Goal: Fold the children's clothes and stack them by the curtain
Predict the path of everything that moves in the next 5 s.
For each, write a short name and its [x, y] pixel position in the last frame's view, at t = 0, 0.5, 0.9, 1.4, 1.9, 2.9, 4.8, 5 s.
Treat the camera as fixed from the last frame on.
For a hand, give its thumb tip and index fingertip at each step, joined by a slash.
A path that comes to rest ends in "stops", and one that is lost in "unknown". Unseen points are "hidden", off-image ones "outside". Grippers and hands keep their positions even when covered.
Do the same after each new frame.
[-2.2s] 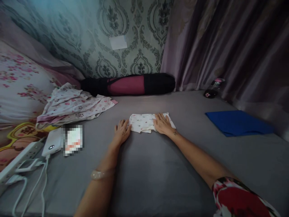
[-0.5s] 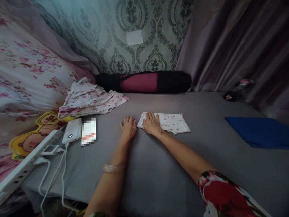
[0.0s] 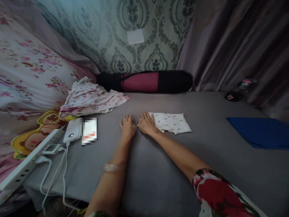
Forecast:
white patterned children's shorts: [165, 122] [165, 122] [165, 122] [165, 122] [165, 122] [165, 122] [275, 131] outside
left hand: [131, 123]/[132, 116] [143, 122]/[143, 117] [148, 126]/[149, 120] [151, 127]/[152, 121] [151, 127]/[151, 121] [139, 116]/[138, 116] [228, 115]/[222, 117] [252, 116]/[245, 118]
right hand: [140, 119]/[142, 113] [147, 118]/[149, 112] [153, 118]/[155, 113] [162, 119]/[164, 112] [170, 120]/[173, 114] [188, 118]/[189, 123] [283, 127]/[282, 128] outside

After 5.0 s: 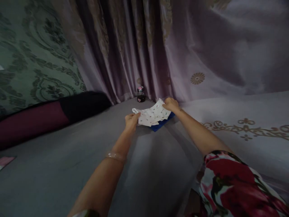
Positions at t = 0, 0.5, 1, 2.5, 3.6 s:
white patterned children's shorts: [152, 116] [158, 113] [157, 115] [159, 110] [123, 137]
left hand: [141, 113]/[139, 116] [149, 113]/[148, 116] [148, 120]/[146, 123] [142, 122]/[143, 117] [70, 170]/[79, 164]
right hand: [164, 105]/[165, 104] [168, 101]/[167, 100] [167, 104]/[167, 104] [149, 113]/[151, 110] unknown

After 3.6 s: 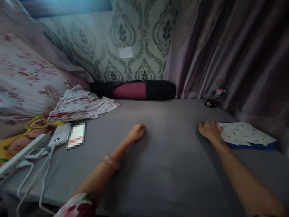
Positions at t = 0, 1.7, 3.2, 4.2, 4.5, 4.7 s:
pink-trimmed long-sleeved children's shirt: [84, 105] [85, 102] [144, 117] [162, 125] stops
left hand: [143, 129]/[147, 129] [65, 109]/[65, 106] [145, 103]/[145, 102] [160, 111]/[159, 115] [163, 112]/[160, 118] [158, 108]/[157, 111]

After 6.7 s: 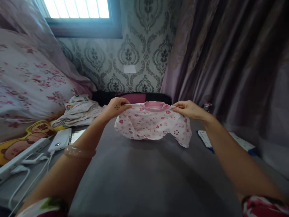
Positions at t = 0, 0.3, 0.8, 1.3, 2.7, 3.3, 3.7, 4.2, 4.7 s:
pink-trimmed long-sleeved children's shirt: [153, 123] [154, 110] [150, 105] [150, 109] [151, 105] [151, 110] [152, 114] [152, 131] [149, 146]
left hand: [131, 106]/[130, 107] [129, 85]/[128, 87] [132, 85]/[130, 87] [133, 80]/[132, 82] [132, 86]/[133, 88] [126, 88]/[129, 84] [117, 92]/[119, 87] [117, 91]/[117, 89] [134, 117]/[133, 118]
right hand: [172, 109]/[171, 111] [177, 90]/[175, 92] [173, 89]/[171, 90] [174, 86]/[172, 88] [173, 87]/[173, 89] [174, 90]/[171, 89] [187, 92]/[185, 92] [180, 92]/[180, 94] [163, 118]/[163, 119]

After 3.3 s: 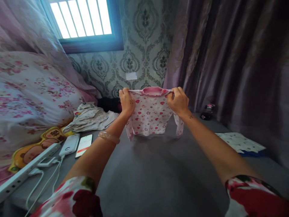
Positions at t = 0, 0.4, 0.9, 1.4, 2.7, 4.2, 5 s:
pink-trimmed long-sleeved children's shirt: [152, 113] [151, 115] [152, 131] [152, 149] [147, 149] [145, 146] [145, 148]
left hand: [128, 94]/[130, 91] [119, 98]/[121, 94] [119, 97]/[119, 96] [137, 121]/[135, 122] [137, 122]/[135, 123] [165, 129]/[164, 126] [170, 131]/[164, 123]
right hand: [172, 93]/[170, 93] [182, 95]/[181, 95] [177, 95]/[177, 97] [165, 120]/[165, 121] [158, 122]/[160, 123] [191, 133]/[191, 134] [195, 128]/[194, 129]

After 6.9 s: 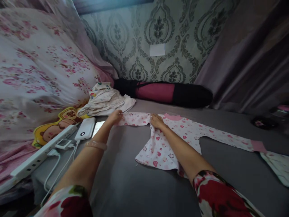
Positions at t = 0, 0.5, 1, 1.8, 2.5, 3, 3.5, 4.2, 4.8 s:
pink-trimmed long-sleeved children's shirt: [171, 140] [173, 143] [170, 143] [174, 146] stops
left hand: [122, 116]/[123, 116] [124, 111]/[124, 110] [141, 137]/[139, 140] [144, 149]/[140, 152] [151, 129]/[148, 131] [148, 128]/[147, 125] [147, 129]/[148, 126] [179, 127]/[177, 121] [179, 127]/[176, 120]
right hand: [151, 117]/[150, 115] [146, 119]/[149, 115] [185, 127]/[181, 127] [200, 170]/[195, 164] [191, 146]/[185, 146] [178, 141]/[181, 133] [178, 141]/[180, 133] [184, 129]/[186, 124] [200, 125]/[199, 122]

